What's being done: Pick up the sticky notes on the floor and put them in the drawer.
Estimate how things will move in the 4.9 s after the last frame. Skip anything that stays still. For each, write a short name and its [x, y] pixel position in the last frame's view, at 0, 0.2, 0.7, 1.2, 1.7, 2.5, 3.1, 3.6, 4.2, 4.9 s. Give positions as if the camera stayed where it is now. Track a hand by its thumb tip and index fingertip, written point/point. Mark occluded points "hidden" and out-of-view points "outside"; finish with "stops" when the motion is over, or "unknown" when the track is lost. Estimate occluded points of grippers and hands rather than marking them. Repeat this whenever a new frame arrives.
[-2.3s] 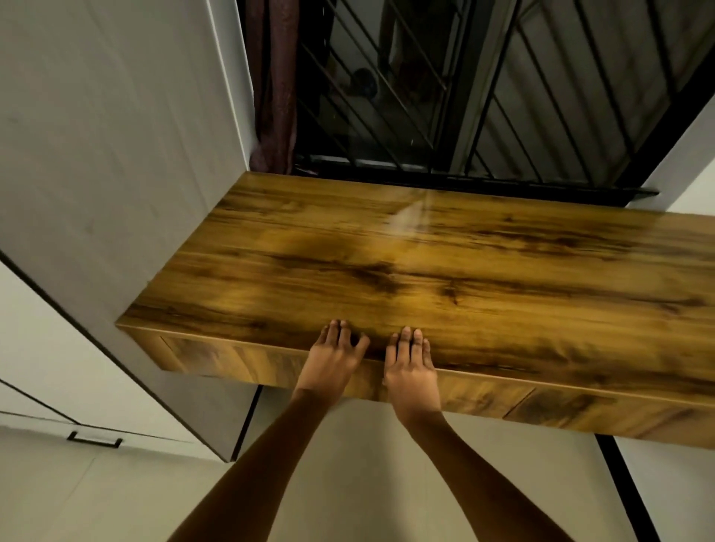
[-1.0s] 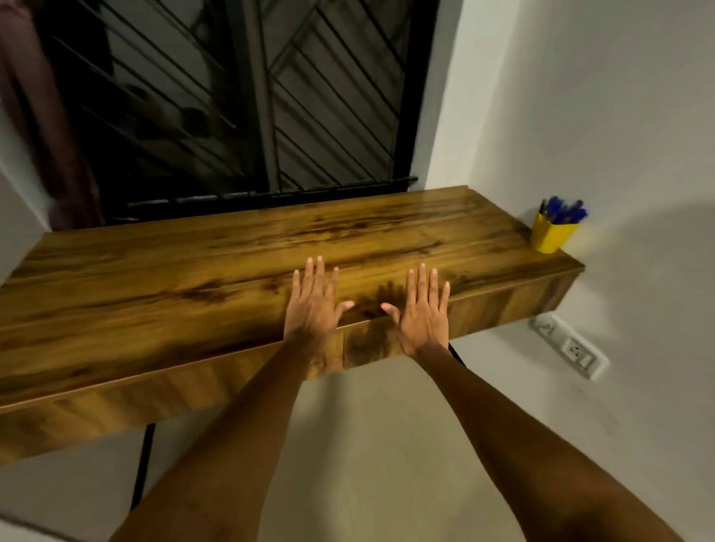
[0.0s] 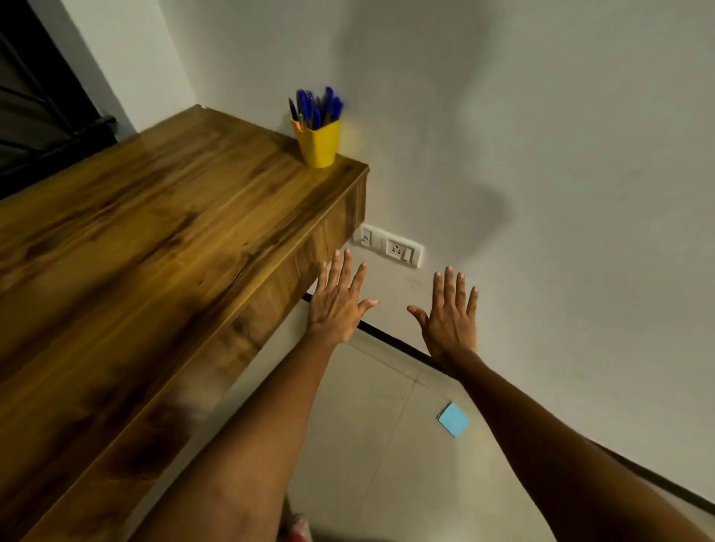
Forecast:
blue sticky note pad: [454, 420] [454, 420] [454, 420] [454, 420] [457, 419] [486, 435] outside outside outside hidden
left hand: [377, 297]/[361, 257] [376, 315]/[365, 278] [372, 345]/[360, 329] [450, 398]/[439, 382] [453, 423]/[447, 405] [482, 434]/[482, 429] outside outside outside outside
right hand: [414, 304]/[443, 273] [409, 325]/[439, 300] [382, 351]/[408, 341] [471, 406]/[489, 399] [459, 434]/[467, 426] [500, 477]/[510, 469] outside outside outside outside

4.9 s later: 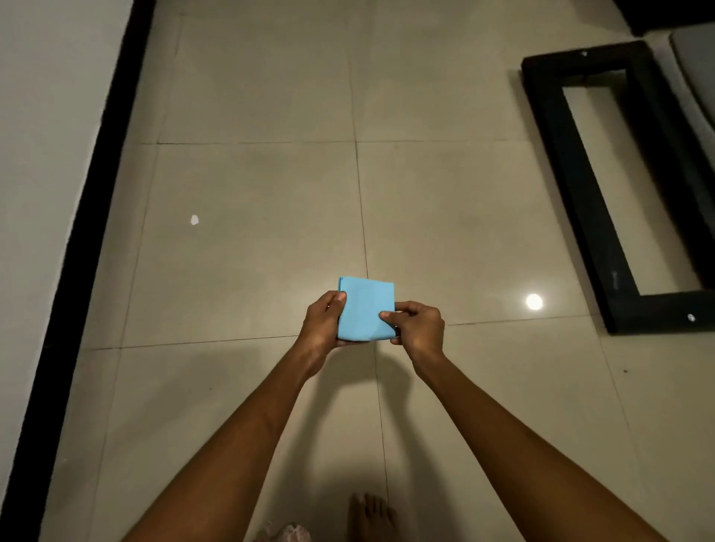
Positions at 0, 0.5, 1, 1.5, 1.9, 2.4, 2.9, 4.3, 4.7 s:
blue sticky note pad: [366, 310] [451, 376] [538, 469] [555, 495] [566, 501] outside outside hidden hidden
left hand: [345, 296]/[355, 300] [440, 385]/[442, 362] [521, 474]/[528, 450] [544, 490]/[551, 476] [556, 493]/[561, 480] outside outside unknown
right hand: [380, 316]/[388, 309] [461, 387]/[463, 379] outside outside outside outside outside unknown

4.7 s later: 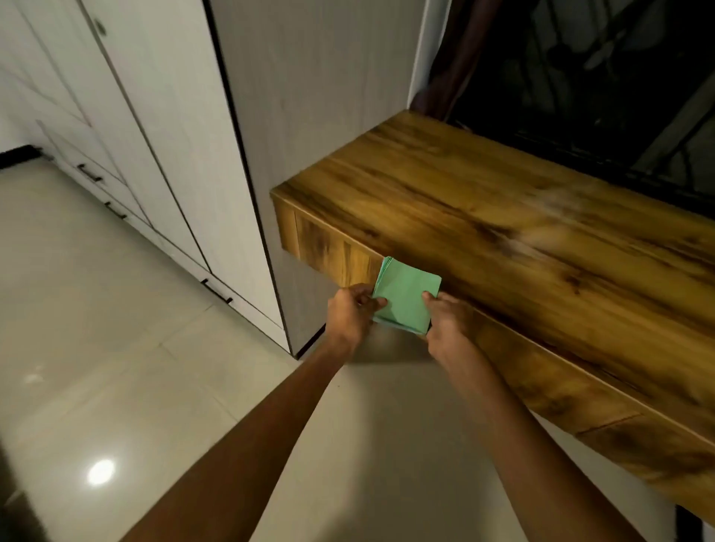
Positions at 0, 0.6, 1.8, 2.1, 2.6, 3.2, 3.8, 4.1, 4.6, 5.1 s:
green sticky note pad: [406, 296] [447, 254] [452, 251] stops
wooden desk drawer: [436, 324] [436, 324] [436, 324] [422, 319] [416, 342] [404, 337] [382, 377] [353, 418] [326, 460] [325, 458]
left hand: [381, 298]/[378, 294] [423, 256]/[414, 253] [400, 255]/[399, 250] [398, 263]/[397, 254] [396, 266]/[400, 253] [375, 292]/[379, 285] [345, 335]/[348, 323] [305, 372]/[315, 359] [272, 417]/[285, 393] [393, 280]/[391, 277]
right hand: [421, 295]/[419, 295] [467, 270]/[465, 269] [490, 344]/[466, 354] [513, 351]/[477, 351] [502, 379]/[469, 374] [423, 331]/[450, 305] [398, 387]/[408, 367] [362, 438]/[373, 416] [326, 505]/[345, 472] [429, 302]/[429, 313]

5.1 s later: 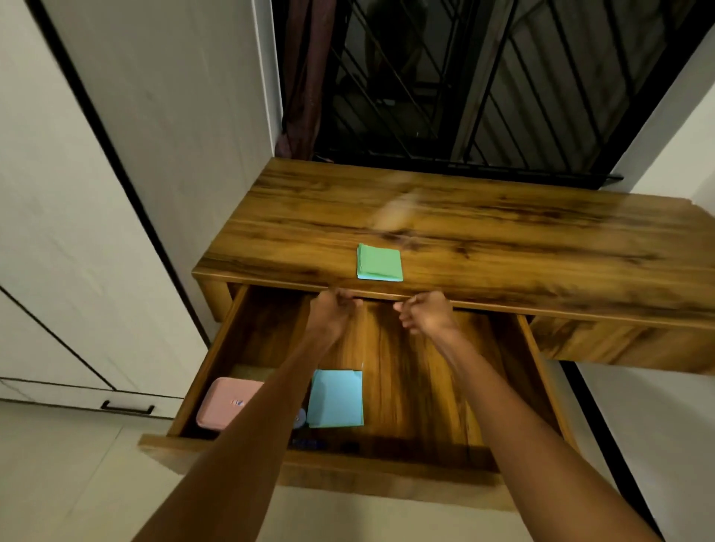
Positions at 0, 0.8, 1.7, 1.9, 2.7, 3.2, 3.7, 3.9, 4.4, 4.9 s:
green sticky note pad: [380, 263] [382, 261] [380, 258] [381, 255] [340, 355] [336, 392] [337, 395] [336, 401] [336, 414] [336, 414]
left hand: [360, 301]/[355, 300] [369, 258]/[359, 253] [369, 257]/[360, 252] [370, 260]/[361, 256] [323, 354]/[315, 350] [316, 387]/[310, 384] [330, 365]/[336, 358] [338, 370]/[353, 367] [362, 428]/[368, 384] [340, 456]/[366, 365]
right hand: [394, 305]/[398, 313] [394, 260]/[404, 256] [378, 272]/[404, 264] [380, 270]/[396, 267] [368, 353]/[366, 354] [375, 378]/[365, 381] [379, 377]/[377, 378] [381, 382]/[381, 378] [368, 434]/[377, 385] [379, 456]/[391, 365]

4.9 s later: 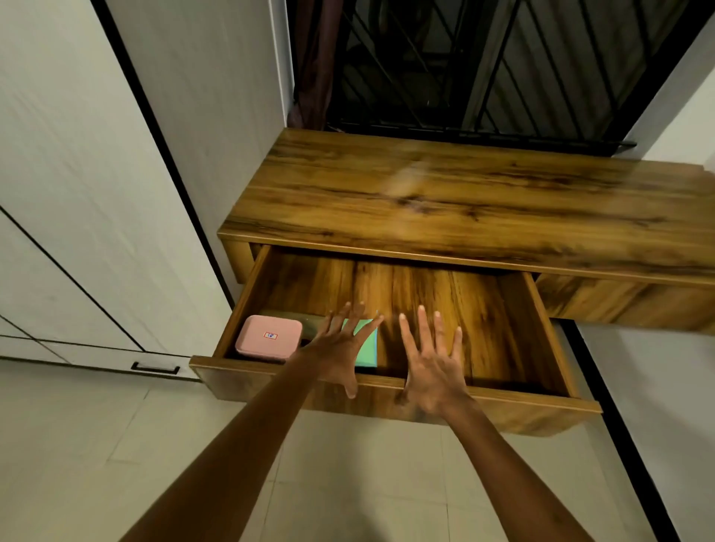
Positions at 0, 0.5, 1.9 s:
wooden desk drawer: [385, 399] [388, 336] [388, 270]
left hand: [359, 392]/[381, 314] [370, 324]/[380, 254] [372, 259]/[373, 239]
right hand: [393, 392]/[404, 312] [396, 333]/[412, 257] [415, 275]/[421, 254]

